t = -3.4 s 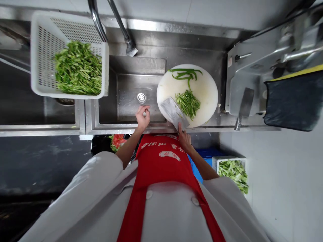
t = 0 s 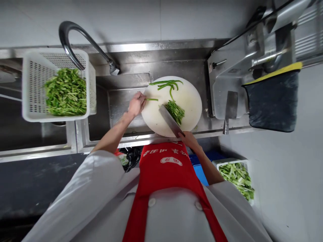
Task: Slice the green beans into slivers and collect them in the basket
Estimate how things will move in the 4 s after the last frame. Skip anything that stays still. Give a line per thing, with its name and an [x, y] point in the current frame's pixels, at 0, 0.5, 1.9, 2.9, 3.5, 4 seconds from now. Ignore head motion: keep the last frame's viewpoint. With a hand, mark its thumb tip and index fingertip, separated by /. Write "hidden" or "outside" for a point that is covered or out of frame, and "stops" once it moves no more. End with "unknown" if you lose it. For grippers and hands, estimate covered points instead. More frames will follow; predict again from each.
steel cleaver: [170, 121] [161, 123] [165, 118] [168, 120] [169, 123] [167, 121]
long green pod: [151, 99] hidden [160, 121] [160, 118] [157, 115] [156, 117]
left hand: [150, 105]/[149, 104] [135, 130]/[138, 128] [159, 122]/[162, 121] [161, 122]/[164, 120] [162, 121]/[163, 121] [158, 122]/[160, 121]
right hand: [179, 134]/[180, 137] [167, 145]/[167, 133] [175, 132]/[176, 133] [179, 135]/[180, 135] stops

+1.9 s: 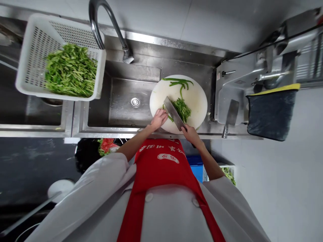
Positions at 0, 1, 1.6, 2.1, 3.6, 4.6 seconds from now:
steel cleaver: [174, 114] [176, 116] [176, 119] [175, 117] [168, 118] [167, 122]
left hand: [167, 117]/[169, 116] [169, 117]/[171, 116] [169, 117]/[171, 116] [166, 117]/[167, 116] [162, 115]/[163, 115] [178, 80]/[177, 84]
right hand: [182, 128]/[182, 130] [185, 131]/[185, 132] [185, 131]/[185, 132] [184, 131]/[184, 132] [179, 132]/[179, 134] [179, 136]/[179, 137]

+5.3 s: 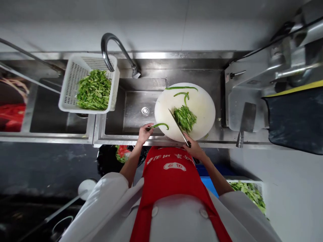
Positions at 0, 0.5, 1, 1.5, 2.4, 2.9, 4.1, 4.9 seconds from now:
steel cleaver: [178, 125] [168, 128] [169, 130] [171, 125] [177, 121] [171, 119] [169, 118] [168, 116]
long hooked green pod: [160, 124] [154, 128] [154, 128] [161, 119] [166, 118] [163, 122] [163, 120] [165, 120]
left hand: [154, 129]/[153, 125] [152, 132]/[151, 131] [148, 130]/[148, 129] [157, 120]/[158, 118] [172, 126]/[172, 122] [170, 124]/[171, 123] [166, 123]/[168, 122] [167, 123]/[170, 122]
right hand: [184, 144]/[183, 132] [173, 150]/[173, 138] [172, 150]/[173, 138] [179, 139]/[180, 138] [184, 136]/[184, 136] [181, 137]/[180, 135] [179, 131]/[179, 132] [179, 132]/[180, 132]

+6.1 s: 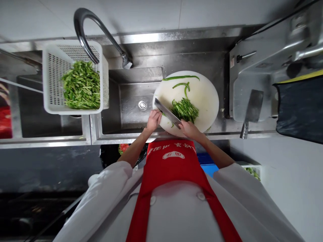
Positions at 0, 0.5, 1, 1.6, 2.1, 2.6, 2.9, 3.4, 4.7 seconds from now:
steel cleaver: [168, 112] [167, 112] [172, 120] [178, 117] [169, 122] [170, 123] [167, 126] [169, 123] [171, 119]
curved green pod: [179, 84] [179, 84] [180, 84] [167, 113] hidden hidden hidden [162, 114] [164, 114]
left hand: [162, 115]/[163, 114] [163, 116]/[164, 116] [180, 82]/[177, 86] [161, 116]/[159, 115] [140, 133]/[141, 133] [140, 138]/[143, 138] [138, 139]/[141, 137] [149, 121]/[151, 119] [164, 115]/[167, 114]
right hand: [180, 125]/[181, 125] [179, 124]/[180, 125] [183, 130]/[184, 131] [187, 136]/[185, 127] [176, 144]/[175, 132] [172, 145]/[174, 133] [168, 146]/[172, 134] [174, 148]/[175, 133] [178, 134]/[179, 135]

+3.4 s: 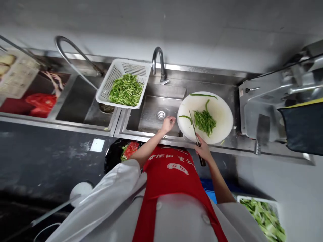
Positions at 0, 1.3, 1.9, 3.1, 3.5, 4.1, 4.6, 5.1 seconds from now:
steel cleaver: [193, 124] [193, 121] [195, 118] [195, 116] [194, 116] [189, 124] [202, 120] [197, 120]
short light green pod: [206, 104] [206, 104] [206, 104] [206, 104] [206, 104] [206, 101] [203, 109] [192, 122]
left hand: [174, 121]/[175, 120] [187, 118]/[188, 118] [182, 116]/[184, 117] [189, 117]/[190, 118] [188, 117]/[190, 118] [210, 96]/[206, 97] [205, 105]/[205, 105] [191, 120]/[192, 120]
right hand: [195, 145]/[196, 133] [200, 134]/[198, 137] [201, 130]/[201, 133] [200, 130]/[199, 132] [199, 128]/[198, 131] [195, 133]/[194, 135] [205, 132]/[203, 135] [202, 134]/[202, 136]

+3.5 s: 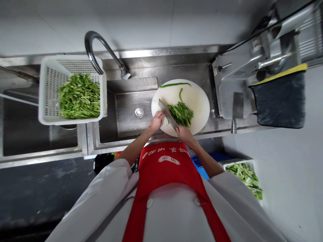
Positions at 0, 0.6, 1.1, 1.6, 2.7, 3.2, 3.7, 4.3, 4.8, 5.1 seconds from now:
steel cleaver: [169, 114] [165, 124] [179, 116] [173, 117] [168, 122] [166, 123] [169, 122] [173, 119] [172, 116] [171, 116]
short light green pod: [180, 93] [180, 93] [176, 105] [169, 120] hidden hidden [168, 119] [170, 117] [170, 119] [168, 118]
left hand: [164, 117]/[167, 116] [181, 88]/[178, 89] [175, 103]/[176, 102] [167, 119]/[168, 118] [146, 114]/[143, 105] [135, 122]/[136, 118] [164, 118]/[165, 118] [169, 118]/[170, 118] stops
right hand: [176, 127]/[177, 129] [173, 133]/[174, 134] [183, 129]/[183, 131] [180, 132]/[181, 133] [171, 145]/[171, 134] [171, 146]/[172, 134] unknown

